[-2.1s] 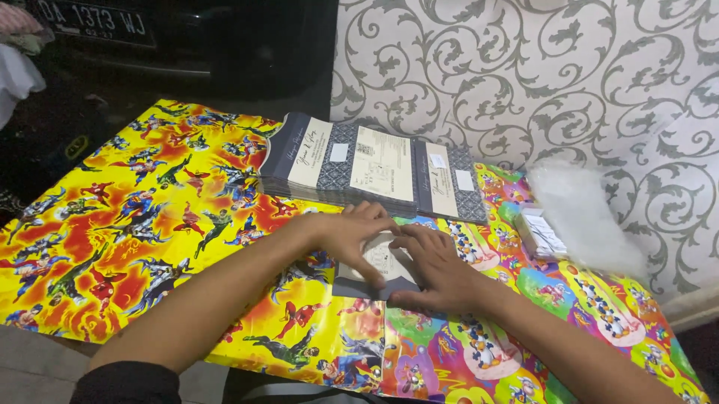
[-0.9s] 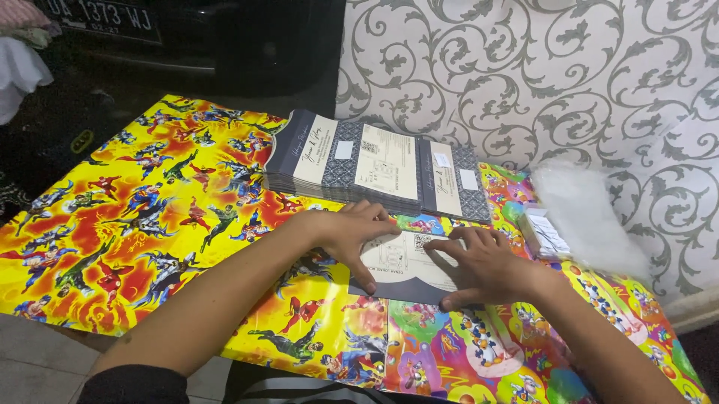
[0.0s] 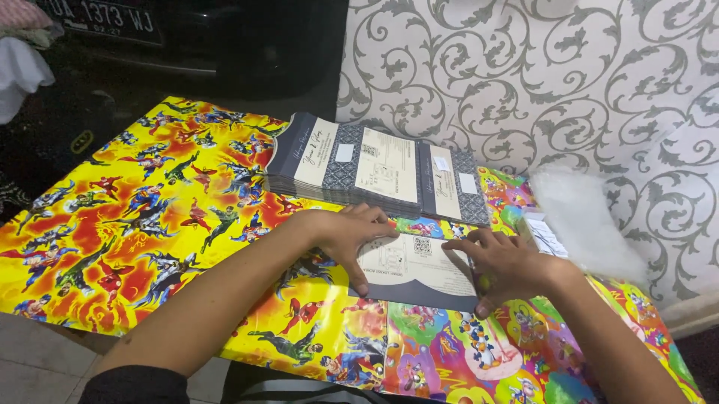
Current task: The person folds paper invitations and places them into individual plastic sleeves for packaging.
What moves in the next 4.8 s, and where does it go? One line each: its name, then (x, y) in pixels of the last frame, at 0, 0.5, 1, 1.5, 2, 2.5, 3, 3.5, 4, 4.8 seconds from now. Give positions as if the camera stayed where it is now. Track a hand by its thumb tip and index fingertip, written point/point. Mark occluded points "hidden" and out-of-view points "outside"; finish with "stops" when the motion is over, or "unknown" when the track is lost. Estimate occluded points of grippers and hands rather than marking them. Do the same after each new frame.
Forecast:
clear plastic sleeve: hidden hidden hidden hidden (568, 212) (560, 175) (424, 244) (441, 200) (445, 195) (451, 203)
left hand: (362, 296)/(396, 234) (353, 300)/(395, 234) (353, 300)/(396, 235) (348, 300)/(396, 233) (348, 301)/(395, 233) (388, 262)/(393, 230) (418, 244)/(408, 157) (408, 203)/(398, 201) (409, 204)/(393, 204) (404, 208)/(412, 196)
right hand: (478, 322)/(446, 242) (478, 322)/(446, 240) (476, 320)/(446, 243) (556, 209)/(558, 199) (575, 225)/(574, 223) (559, 185)/(561, 178) (478, 251)/(461, 250) (580, 215)/(487, 191) (497, 210)/(493, 199) (508, 202)/(503, 190)

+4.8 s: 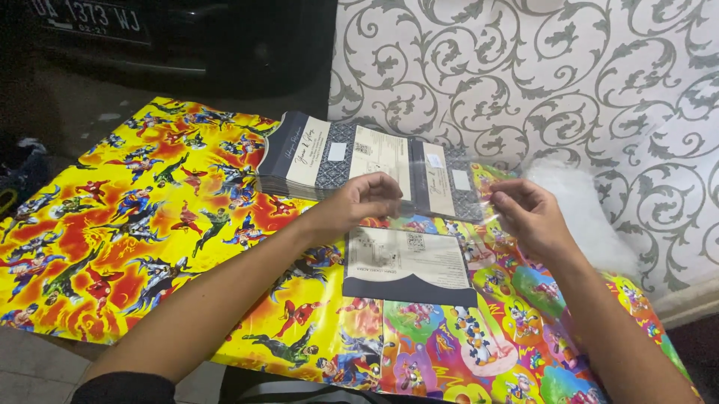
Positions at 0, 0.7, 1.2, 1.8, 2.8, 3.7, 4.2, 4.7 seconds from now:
navy and cream folded invitation: (408, 265) (408, 265) (408, 265) (404, 267) (470, 202) (438, 191) (498, 169) (464, 180)
clear plastic sleeve: (440, 202) (444, 186) (439, 183) (404, 212) (358, 279) (344, 304) (370, 305) (369, 302)
left hand: (394, 208)/(401, 195) (381, 180)/(393, 179) (367, 169)/(371, 166) (356, 153)/(369, 166) (367, 181)/(368, 190) (377, 202)/(386, 208) (379, 206)/(384, 204) (378, 211)/(388, 214)
right hand: (497, 200)/(492, 189) (507, 194)/(505, 185) (517, 186)/(515, 182) (426, 265)/(426, 239) (514, 215)/(497, 208) (460, 225)/(490, 185) (485, 215)/(487, 193) (460, 227)/(456, 207)

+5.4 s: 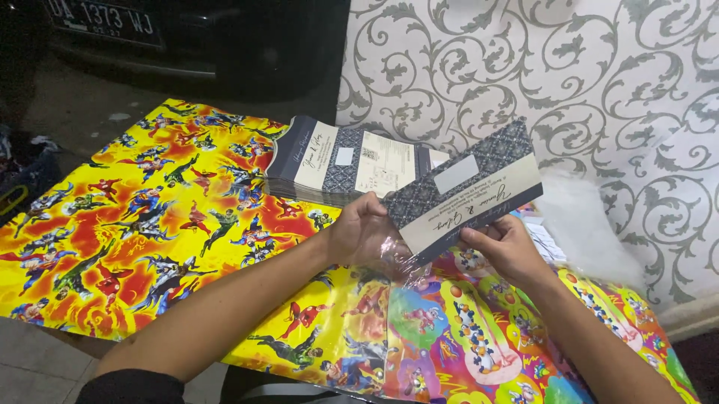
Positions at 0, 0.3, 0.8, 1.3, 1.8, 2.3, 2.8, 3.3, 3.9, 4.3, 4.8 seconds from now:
navy and cream folded invitation: (464, 191) (466, 193) (448, 204) (467, 182) (484, 171) (483, 172) (479, 180) (461, 191) (441, 220) (432, 234) (419, 267)
clear plastic sleeve: (380, 301) (379, 300) (382, 299) (387, 289) (389, 292) (391, 292) (390, 295) (385, 298) (401, 300) (408, 302) (416, 310)
left hand: (377, 216)/(396, 215) (379, 206)/(404, 197) (380, 200)/(403, 208) (405, 178)/(406, 189) (400, 201)/(403, 195) (396, 194)/(402, 188) (398, 203)/(400, 197) (401, 205)/(403, 200) (410, 210)/(409, 210) (405, 222)/(401, 210) (401, 238)/(390, 217)
right hand: (468, 236)/(463, 215) (472, 237)/(466, 214) (467, 233)/(458, 221) (474, 217)/(468, 203) (490, 209)/(485, 198) (488, 213)/(482, 198) (486, 217)/(481, 200) (478, 225)/(473, 210) (471, 230)/(464, 219) (463, 238)/(466, 202) (449, 242)/(451, 219)

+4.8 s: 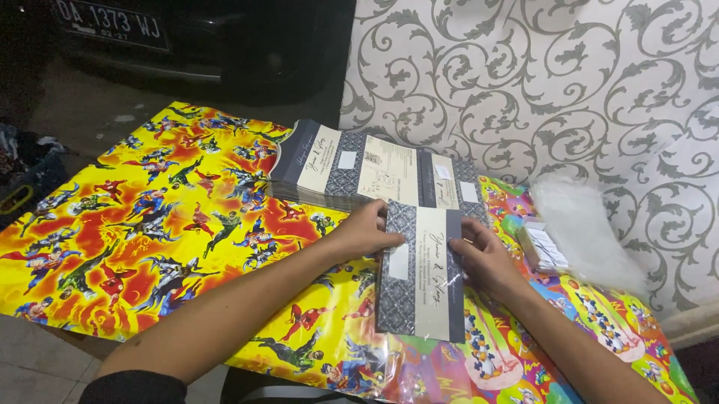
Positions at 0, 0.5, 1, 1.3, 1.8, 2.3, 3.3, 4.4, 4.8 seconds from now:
navy and cream folded invitation: (421, 269) (419, 282) (420, 292) (422, 300) (427, 314) (427, 329) (428, 324) (427, 325) (420, 329)
clear plastic sleeve: (418, 312) (419, 316) (420, 318) (422, 319) (427, 322) (427, 326) (428, 322) (427, 323) (420, 327)
small white paper slip: hidden hidden hidden hidden hidden hidden (541, 239) (517, 201) (428, 254)
left hand: (403, 240)/(392, 219) (394, 229)/(396, 211) (405, 238)/(408, 217) (403, 218)/(405, 225) (404, 244)/(407, 234) (408, 244)/(406, 235) (418, 269)/(400, 255) (417, 271)/(413, 252) (413, 266)/(418, 255)
right hand: (450, 245)/(453, 221) (454, 237)/(449, 219) (451, 238)/(444, 226) (446, 246)/(440, 225) (446, 251)/(440, 231) (445, 251)/(440, 230) (546, 244)/(542, 235) (524, 212)/(524, 185) (436, 251)/(435, 238)

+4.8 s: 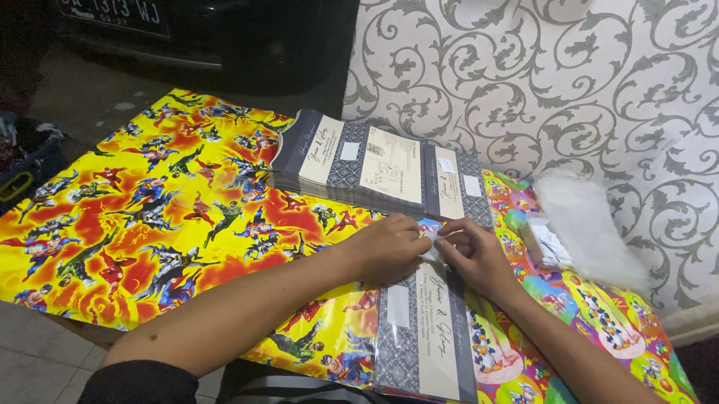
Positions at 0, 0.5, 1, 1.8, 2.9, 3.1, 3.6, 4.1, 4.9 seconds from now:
small white paper slip: (433, 248) (427, 255) (424, 280) stops
left hand: (418, 260)/(422, 250) (416, 256)/(421, 248) (421, 265)/(418, 260) (413, 248)/(417, 232) (407, 245)/(409, 240) (406, 247)/(409, 243) (397, 248)/(404, 247) (396, 248)/(404, 245) (393, 255)/(390, 250)
right hand: (440, 246)/(440, 232) (435, 248)/(430, 257) (432, 266)/(425, 260) (431, 262)/(421, 253) (433, 262)/(426, 257) (431, 261)/(425, 257) (432, 259)/(428, 249) (434, 258)/(429, 254) (435, 262)/(428, 255)

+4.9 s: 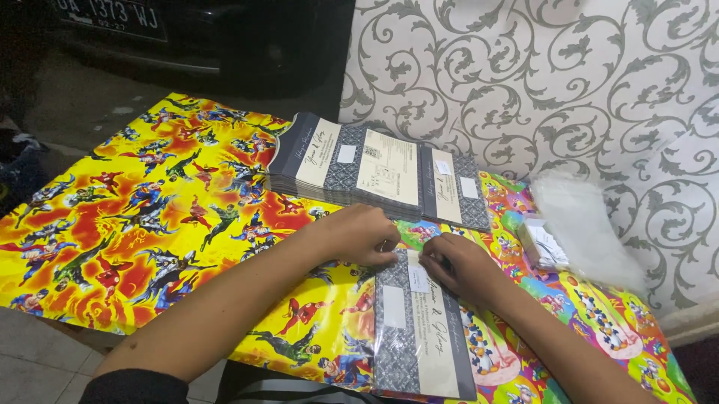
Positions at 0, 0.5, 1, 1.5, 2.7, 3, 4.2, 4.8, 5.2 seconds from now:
left hand: (390, 255)/(386, 250) (390, 255)/(385, 250) (389, 255)/(389, 249) (388, 254)/(386, 251) (403, 263)/(400, 259) (402, 262)/(391, 253) (398, 258)/(378, 255) (394, 249)/(390, 240) (395, 249)/(390, 242)
right hand: (431, 262)/(424, 255) (430, 262)/(426, 256) (430, 261)/(414, 250) (428, 261)/(421, 256) (431, 262)/(427, 263) (435, 257)/(437, 266) (437, 249)/(444, 260) (432, 259)/(428, 246) (432, 259)/(428, 247)

